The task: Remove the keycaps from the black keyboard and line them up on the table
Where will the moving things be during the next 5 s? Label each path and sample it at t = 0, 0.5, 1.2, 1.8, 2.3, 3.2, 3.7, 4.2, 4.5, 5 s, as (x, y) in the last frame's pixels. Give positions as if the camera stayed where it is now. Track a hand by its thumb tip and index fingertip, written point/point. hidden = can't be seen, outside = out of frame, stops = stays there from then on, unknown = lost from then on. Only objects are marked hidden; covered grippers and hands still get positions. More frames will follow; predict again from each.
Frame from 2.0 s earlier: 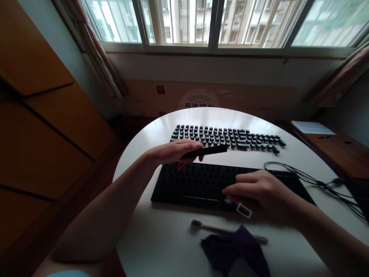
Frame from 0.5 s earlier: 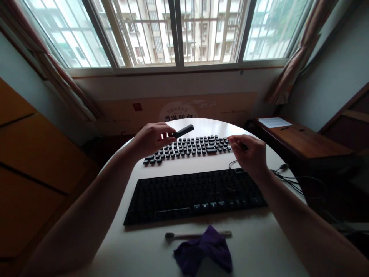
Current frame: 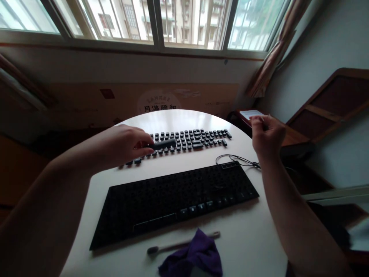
long black spacebar keycap: (159, 145) (158, 146) (170, 179) (157, 201) (155, 205) (172, 175) (166, 192) (160, 221) (161, 226) (161, 225)
wire keycap puller: (264, 125) (242, 134) (215, 169) (206, 186) (205, 189) (213, 172) (202, 187) (200, 207) (196, 217) (194, 217)
left hand: (154, 152)/(152, 150) (150, 161)/(151, 155) (170, 176)/(186, 177) (140, 184)/(163, 185) (136, 186)/(163, 186) (142, 176)/(153, 174) (155, 184)/(168, 191) (144, 232)/(147, 234) (146, 229)/(143, 238) (147, 230)/(146, 237)
right hand: (255, 120)/(249, 120) (232, 130)/(227, 131) (196, 179)/(193, 167) (190, 211)/(184, 192) (188, 210)/(182, 195) (194, 180)/(194, 170) (190, 193)/(183, 190) (185, 215)/(174, 216) (182, 222)/(173, 226) (183, 220)/(177, 225)

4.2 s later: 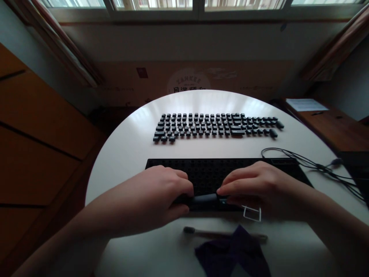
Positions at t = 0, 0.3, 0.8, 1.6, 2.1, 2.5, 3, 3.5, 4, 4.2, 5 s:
long black spacebar keycap: (201, 201) (199, 204) (199, 203) (201, 204) (201, 204) (200, 205) (193, 203) stops
wire keycap puller: (254, 199) (241, 207) (237, 207) (235, 208) (235, 210) (234, 210) (235, 207) (234, 210) (232, 215) (232, 211) (242, 202)
left hand: (184, 207)/(186, 209) (183, 204)/(181, 212) (185, 205)/(184, 211) (188, 207)/(187, 210) (188, 209)/(185, 211) (187, 208)/(184, 212) (162, 190)/(164, 195) (169, 204)/(166, 204) (167, 203)/(166, 203) (169, 202)/(165, 204) (176, 204)/(164, 198)
right hand: (231, 202)/(218, 200) (223, 208)/(212, 209) (223, 206)/(216, 209) (225, 206)/(218, 211) (223, 209)/(215, 214) (219, 209)/(213, 211) (222, 209)/(213, 211) (220, 211)/(213, 214) (217, 210)/(220, 218) (219, 210)/(216, 215) (227, 204)/(213, 203)

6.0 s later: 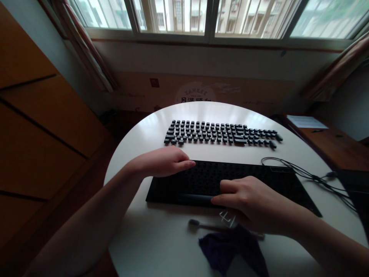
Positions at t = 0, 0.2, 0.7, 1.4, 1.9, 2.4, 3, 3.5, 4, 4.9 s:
long black spacebar keycap: (197, 200) (197, 200) (197, 200) (197, 200) (197, 200) (197, 200) (197, 200) (197, 200) (197, 200) (210, 175)
wire keycap puller: (238, 212) (245, 199) (217, 190) (210, 180) (209, 197) (209, 194) (212, 191) (208, 206) (213, 199) (237, 165)
left hand: (196, 165)/(179, 174) (197, 163)/(181, 172) (197, 164)/(183, 171) (197, 170)/(186, 174) (197, 171)/(187, 175) (198, 171)/(188, 175) (197, 172)/(187, 175) (197, 172)/(187, 176) (195, 176)/(187, 177) (207, 171)/(212, 169)
right hand: (230, 207)/(213, 206) (240, 201)/(221, 200) (209, 200)/(211, 196) (209, 174)/(209, 184) (197, 207)/(203, 208) (199, 199)/(203, 205) (203, 191)/(206, 200) (199, 216)/(203, 214) (210, 203)/(207, 206) (244, 155)/(230, 169)

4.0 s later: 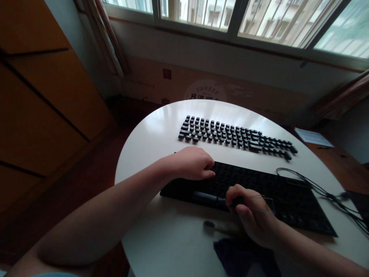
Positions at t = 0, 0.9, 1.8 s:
long black spacebar keycap: (209, 199) (228, 176) (216, 135)
wire keycap puller: (238, 202) (268, 171) (302, 160)
left hand: (213, 175)/(203, 175) (238, 173)/(239, 171) (216, 132)/(216, 132)
right hand: (239, 207)/(229, 208) (279, 162)/(258, 174) (307, 150)/(284, 159)

